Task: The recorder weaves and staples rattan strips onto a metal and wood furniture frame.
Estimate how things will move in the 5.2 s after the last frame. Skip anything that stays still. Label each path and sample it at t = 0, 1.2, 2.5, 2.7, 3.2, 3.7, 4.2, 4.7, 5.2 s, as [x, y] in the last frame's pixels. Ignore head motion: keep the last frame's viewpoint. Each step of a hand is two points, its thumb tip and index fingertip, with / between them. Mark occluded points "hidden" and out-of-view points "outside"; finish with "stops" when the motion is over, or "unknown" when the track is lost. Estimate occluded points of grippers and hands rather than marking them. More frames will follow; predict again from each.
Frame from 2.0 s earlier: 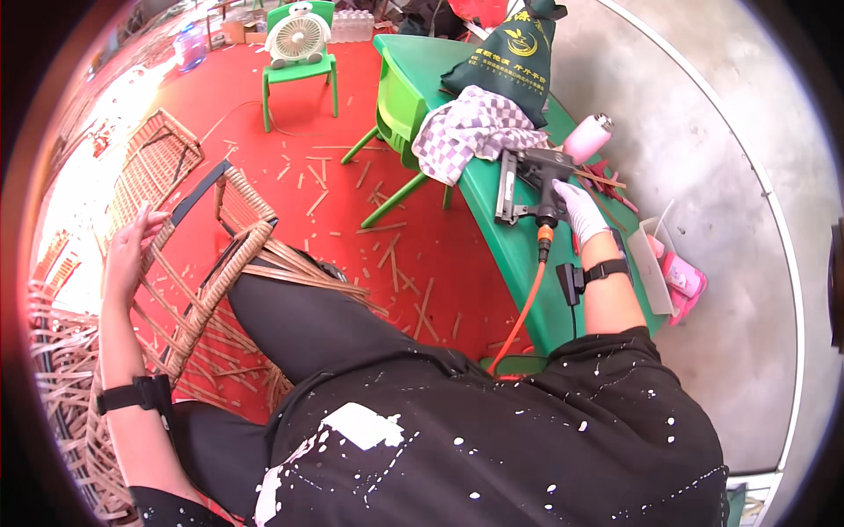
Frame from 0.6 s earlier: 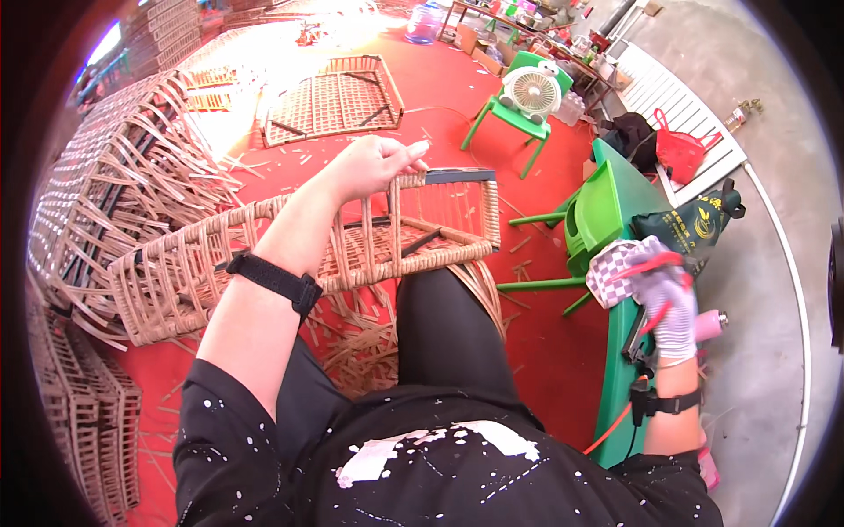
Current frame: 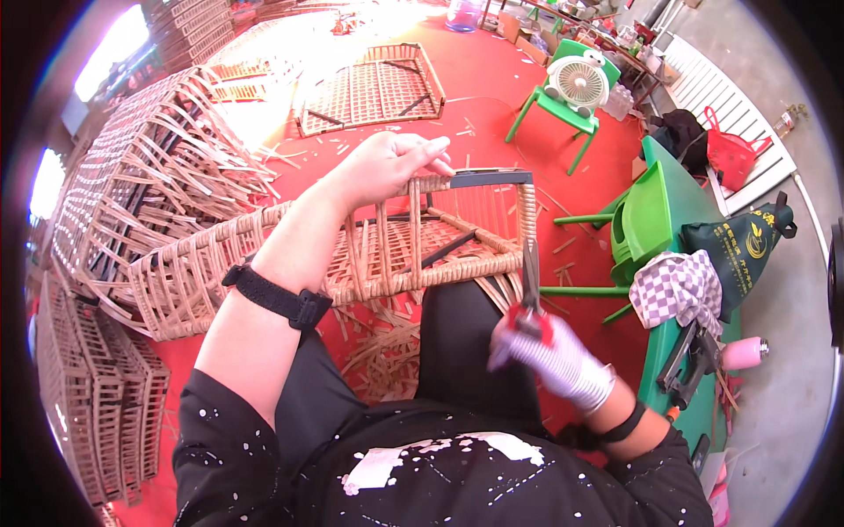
red-handled scissors: [530, 303] [507, 184] [688, 431] stops
woven rattan furniture frame: [350, 250] [355, 251] [367, 265] [374, 250] [379, 251] [387, 247] [412, 230] [394, 237] [393, 240]
tan rattan strip: hidden hidden [495, 300] [497, 299] [473, 381] [524, 307] [455, 145] [442, 183] [443, 186]
left hand: [444, 145]/[444, 173] [435, 138]/[435, 166] [438, 159]/[407, 185] [439, 157]/[402, 182] [439, 157]/[409, 187] [429, 201]/[443, 173] [426, 179]/[479, 152] [433, 199]/[453, 178] [435, 198]/[455, 177]
right hand: [503, 333]/[503, 346] [535, 193]/[541, 183] [602, 318]/[607, 309] [501, 322]/[516, 318] [428, 335]/[437, 349] [504, 270]/[479, 293] [485, 157]/[447, 175] [526, 174]/[526, 178] [515, 182]/[516, 186]

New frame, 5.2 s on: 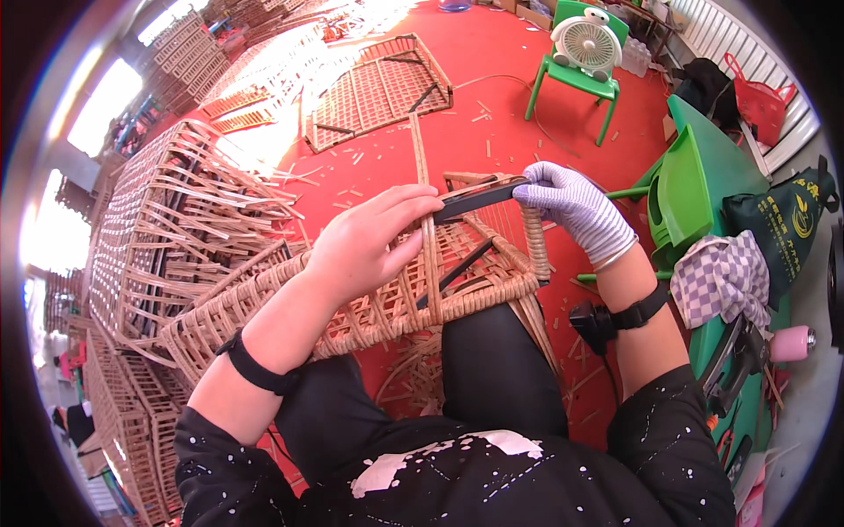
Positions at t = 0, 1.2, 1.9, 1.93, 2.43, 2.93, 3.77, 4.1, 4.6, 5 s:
woven rattan furniture frame: [382, 287] [377, 293] [376, 293] [377, 293] [367, 294] [361, 293] [357, 298] stops
tan rattan strip: [427, 217] [425, 226] [429, 239] [430, 239] [420, 235] [426, 238] [470, 268] [434, 241] [445, 243] [447, 235]
left hand: [420, 234]/[438, 205] [412, 221]/[421, 195] [416, 222]/[425, 199] [416, 221]/[425, 198] [412, 202]/[416, 188] [424, 203]/[432, 209] [419, 208]/[424, 201] [419, 209]/[423, 202] [422, 210]/[427, 202] [420, 208]/[431, 205]
right hand: [517, 191]/[522, 190] [526, 190]/[528, 174] [534, 175]/[519, 172] [533, 175]/[516, 172] [476, 261]/[467, 242] [474, 259]/[436, 236] [466, 224]/[457, 262] [465, 236]/[452, 229] [465, 226]/[459, 244] [464, 212]/[461, 238]

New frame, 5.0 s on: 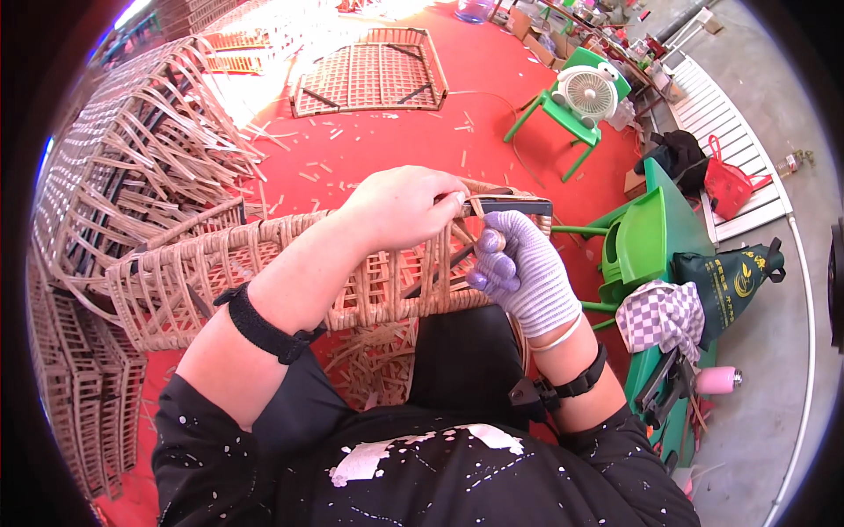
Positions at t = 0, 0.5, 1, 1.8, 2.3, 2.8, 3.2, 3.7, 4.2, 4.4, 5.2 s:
woven rattan furniture frame: [363, 274] [362, 271] [363, 269] [355, 266] [348, 270] [370, 272] [384, 259] [387, 256] [381, 262] [382, 260] [387, 258]
tan rattan strip: [472, 229] [471, 236] [477, 234] [459, 223] [458, 262] [465, 274] [469, 264] [553, 164] [516, 201] [507, 214] [489, 221]
right hand: [497, 213]/[491, 235] [485, 196]/[473, 213] [483, 196]/[475, 201] [469, 185]/[463, 211] [509, 232]/[503, 214] [481, 289]/[460, 277] [483, 311]/[468, 291] [533, 185]/[562, 141] [527, 200]/[523, 163] [523, 213]/[517, 176] [503, 217]/[504, 205]

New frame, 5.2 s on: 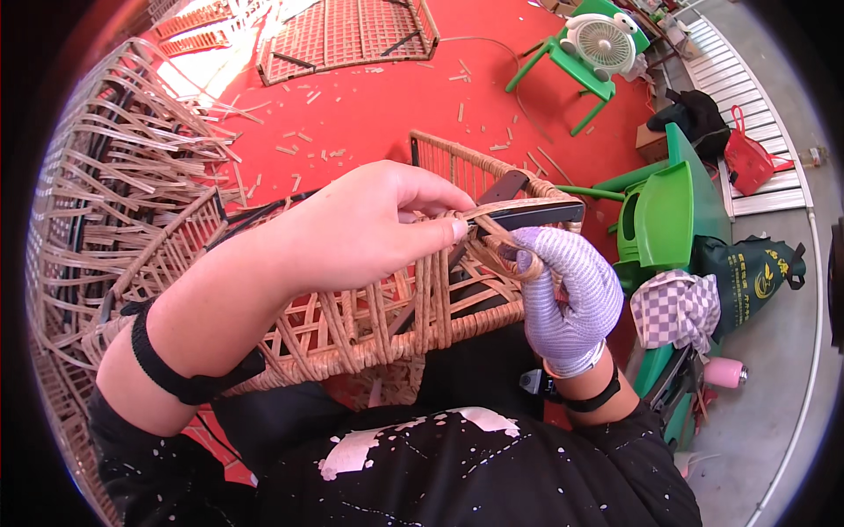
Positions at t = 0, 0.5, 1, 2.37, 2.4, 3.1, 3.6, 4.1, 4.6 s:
black pneumatic staple gun: [682, 383] [682, 383] [682, 383] [672, 372] [672, 372] [710, 383] [717, 364] [472, 412] [383, 451]
woven rattan furniture frame: [369, 306] [371, 296] [367, 290] [431, 288] [430, 289] [342, 306] [336, 306] stops
tan rattan strip: [501, 253] [489, 253] [480, 255] [447, 241] [446, 242] [476, 253] [484, 252] [498, 252] [498, 247]
left hand: [455, 231]/[464, 215] [453, 230]/[465, 215] [452, 227]/[466, 213] [435, 209]/[450, 205] [438, 211]/[451, 207] [455, 210]/[469, 208] [454, 210]/[467, 209] [472, 210]/[466, 217] [474, 216]/[466, 215]
right hand: [522, 251]/[524, 235] [503, 255]/[506, 225] [497, 260]/[497, 231] [670, 379]/[668, 387] [666, 380]/[663, 385] [709, 380]/[710, 375] [718, 318]/[696, 272] [632, 261]/[624, 236] [616, 253]/[622, 232]

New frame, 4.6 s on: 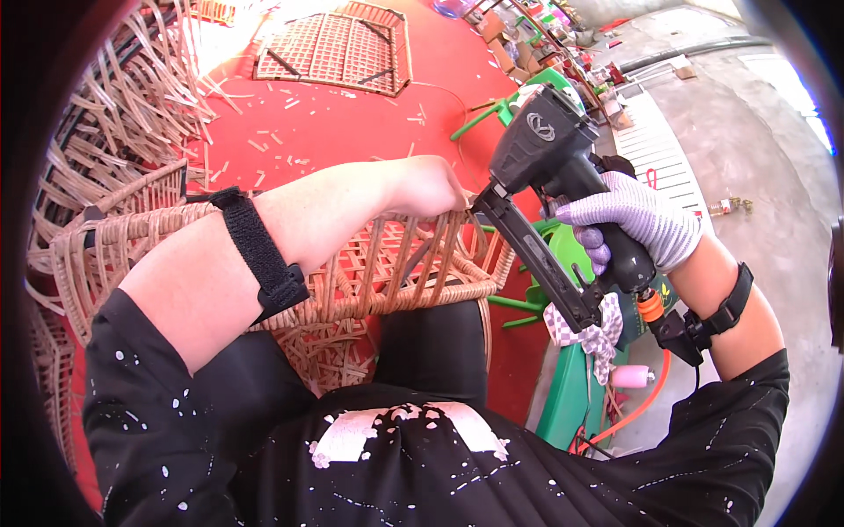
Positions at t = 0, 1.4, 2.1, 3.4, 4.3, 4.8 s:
black pneumatic staple gun: [557, 195] [543, 150] [590, 201] [606, 416] stops
woven rattan furniture frame: [336, 263] [347, 252] [358, 249] [407, 285] [390, 256] [384, 259]
tan rattan strip: [475, 235] [467, 240] [469, 236] [446, 257] [417, 210] [415, 233]
left hand: [465, 209]/[452, 213] [454, 209]/[452, 215] [457, 209]/[451, 207] [472, 200]/[472, 225] [457, 154]/[465, 176] [463, 152]/[462, 177]
right hand: [566, 213]/[565, 211] [551, 158]/[534, 174] [589, 222]/[573, 208] [535, 314]/[535, 305] [446, 217]/[470, 200] [448, 218]/[468, 198]

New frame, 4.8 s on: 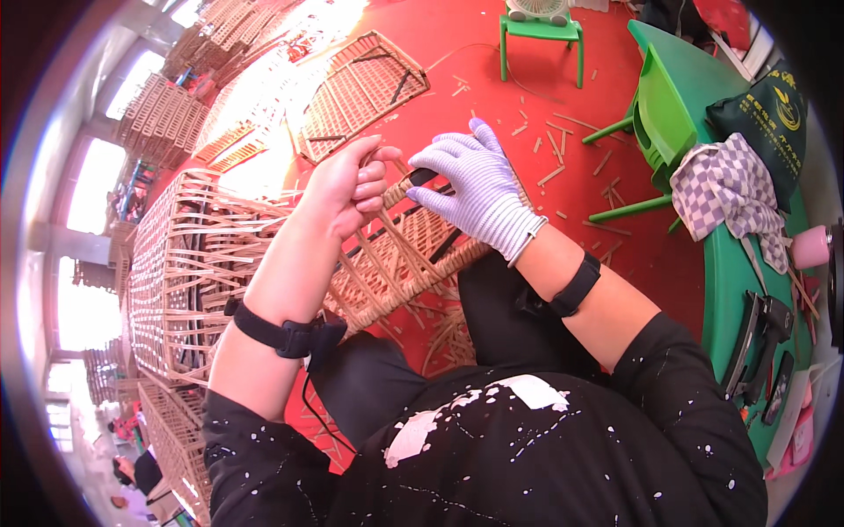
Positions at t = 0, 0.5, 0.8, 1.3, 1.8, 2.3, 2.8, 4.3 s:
woven rattan furniture frame: [376, 263] [366, 277] [342, 280] [349, 282] [326, 290] [355, 292] [370, 293] [274, 252]
tan rattan strip: [392, 227] [400, 243] [407, 212] [422, 224] [461, 298] [481, 285] [474, 294] hidden
left hand: [375, 141]/[395, 155] [379, 176]/[387, 208] [406, 220]/[426, 243] [430, 239]/[451, 271] [411, 252]/[406, 244] [446, 183]/[429, 195] [442, 177]/[420, 192] [166, 356]/[162, 338]
right hand: [416, 193]/[422, 163] [422, 192]/[423, 165] [424, 195]/[426, 166] [423, 210]/[418, 225] [415, 206]/[427, 221] [446, 206]/[454, 229] [451, 233]/[448, 231] [439, 160]/[440, 159]

